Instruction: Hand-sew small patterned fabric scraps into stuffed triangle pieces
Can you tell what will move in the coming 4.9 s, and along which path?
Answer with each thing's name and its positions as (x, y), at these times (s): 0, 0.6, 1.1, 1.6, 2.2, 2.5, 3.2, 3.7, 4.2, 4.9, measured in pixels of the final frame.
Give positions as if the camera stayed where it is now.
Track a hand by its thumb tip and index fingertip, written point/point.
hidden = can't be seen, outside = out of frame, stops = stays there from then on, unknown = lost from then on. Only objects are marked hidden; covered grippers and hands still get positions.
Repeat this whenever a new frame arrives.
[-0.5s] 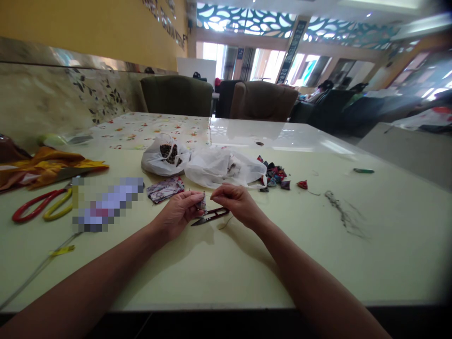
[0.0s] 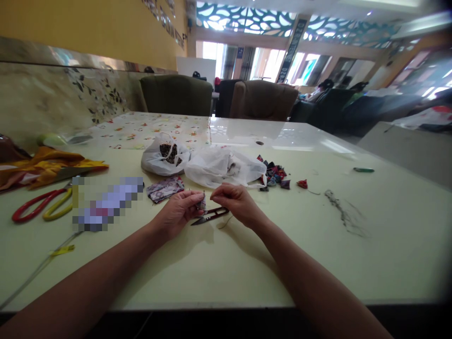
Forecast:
small patterned fabric pouch: (201, 202) (201, 203) (204, 207) (197, 198) (177, 186) (175, 178) (175, 182) (186, 184) (198, 199) (199, 202)
sewing needle with thread: (209, 196) (208, 197) (217, 194) (229, 192) (257, 170) (261, 170) (265, 172) (249, 171) (212, 193) (209, 196)
left hand: (205, 195)/(203, 197) (208, 196)/(205, 199) (213, 202)/(209, 205) (204, 195)/(203, 195) (185, 183)/(187, 182) (181, 182)/(183, 182) (181, 183)/(184, 175) (191, 188)/(199, 184) (204, 194)/(202, 196) (206, 197)/(202, 199)
right hand: (213, 198)/(212, 202) (211, 199)/(211, 202) (209, 199)/(207, 206) (241, 172)/(242, 174) (276, 157)/(279, 162) (279, 159)/(282, 163) (280, 158)/(281, 165) (251, 166)/(252, 169) (215, 194)/(215, 200) (212, 197)/(210, 202)

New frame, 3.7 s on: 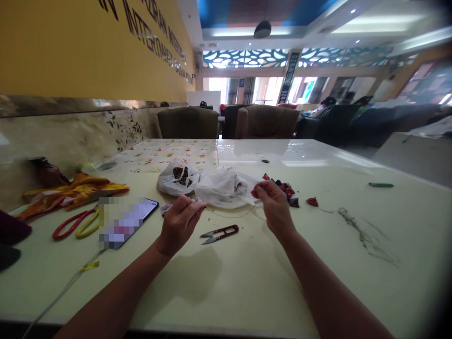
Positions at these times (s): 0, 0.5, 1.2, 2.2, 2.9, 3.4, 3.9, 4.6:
small patterned fabric pouch: (198, 204) (208, 218) stops
sewing needle with thread: (254, 191) (221, 212) (218, 215) stops
left hand: (202, 208)/(209, 204) (213, 213)/(211, 215) stops
right hand: (256, 187)/(257, 189) (223, 213)/(224, 219) (221, 216)/(219, 221) (221, 219)/(214, 217) (222, 219)/(215, 219) (223, 218)/(216, 218) (223, 218)/(220, 219) (222, 219)/(214, 217)

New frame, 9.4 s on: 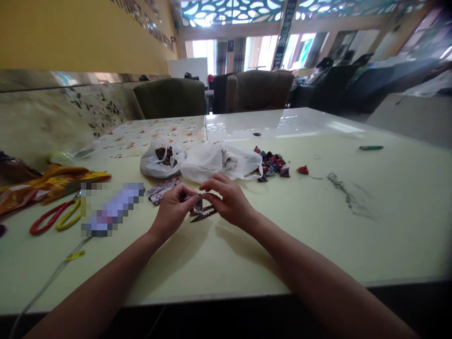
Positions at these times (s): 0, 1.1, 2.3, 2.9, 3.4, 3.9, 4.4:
small patterned fabric pouch: (198, 203) (179, 191) (199, 199) stops
sewing needle with thread: (201, 194) (248, 167) (204, 192) (205, 189) (204, 190) stops
left hand: (202, 196)/(195, 198) (180, 184)/(177, 186) (203, 197)/(200, 195) (197, 192)/(197, 192) stops
right hand: (203, 193)/(201, 194) (266, 142)/(270, 146) (203, 193)/(208, 197) (208, 189)/(211, 195) (206, 190)/(206, 195) (207, 190)/(207, 194) (206, 194)/(202, 195)

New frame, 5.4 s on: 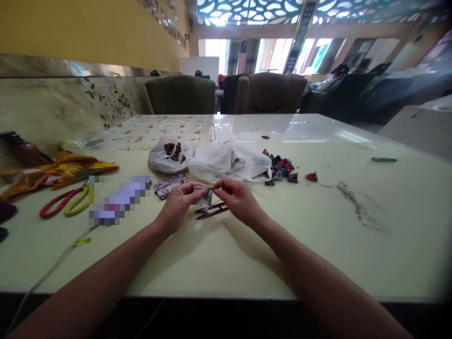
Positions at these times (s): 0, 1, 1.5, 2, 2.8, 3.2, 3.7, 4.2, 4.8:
small patterned fabric pouch: (206, 197) (205, 201) (205, 202) (202, 203) (188, 188) (191, 190) (208, 199) (204, 196) (204, 195)
sewing needle with thread: (212, 189) (211, 192) (209, 192) (230, 179) (267, 156) (249, 164) (213, 191) stops
left hand: (207, 190)/(206, 189) (209, 192)/(209, 195) (211, 194)/(210, 194) (211, 197)/(207, 201) (191, 179)/(187, 183) (196, 181)/(192, 184) (210, 191)/(210, 193) (206, 188)/(205, 190) (205, 188)/(204, 192)
right hand: (215, 191)/(214, 194) (212, 193)/(213, 195) (211, 194)/(209, 193) (207, 199)/(205, 210) (278, 148)/(282, 152) (251, 159)/(252, 165) (212, 191)/(217, 196) (215, 191)/(216, 197) (214, 192)/(209, 189)

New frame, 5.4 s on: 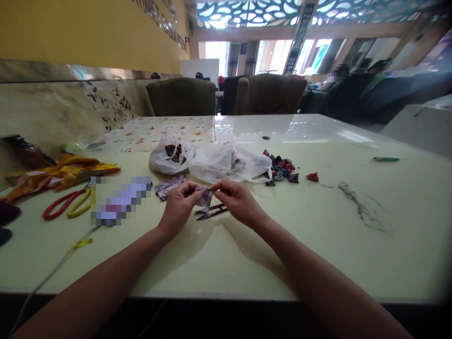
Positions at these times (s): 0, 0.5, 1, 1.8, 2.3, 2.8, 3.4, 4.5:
small patterned fabric pouch: (206, 197) (206, 198) (206, 199) (206, 201) (206, 202) (207, 208) (197, 194) (207, 196)
sewing needle with thread: (213, 191) (213, 191) (212, 190) (212, 191) (210, 192) (230, 179) (258, 159) (220, 181)
left hand: (205, 190)/(204, 191) (206, 191)/(205, 192) (207, 190)/(206, 190) (208, 192)/(207, 193) (211, 194)/(209, 196) (214, 201)/(210, 204) (200, 185)/(195, 189) (207, 189)/(206, 190)
right hand: (215, 193)/(212, 195) (215, 192)/(213, 195) (215, 193)/(211, 193) (215, 195)/(212, 194) (212, 194)/(210, 192) (210, 195)/(205, 206) (278, 147)/(281, 149) (220, 182)/(220, 186)

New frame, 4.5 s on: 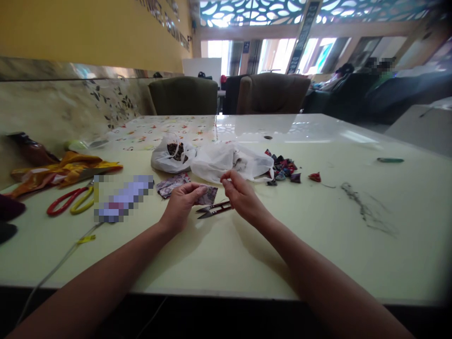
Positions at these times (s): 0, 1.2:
sewing needle with thread: (222, 180) (216, 191)
right hand: (222, 181)/(222, 185) (216, 192)/(212, 186)

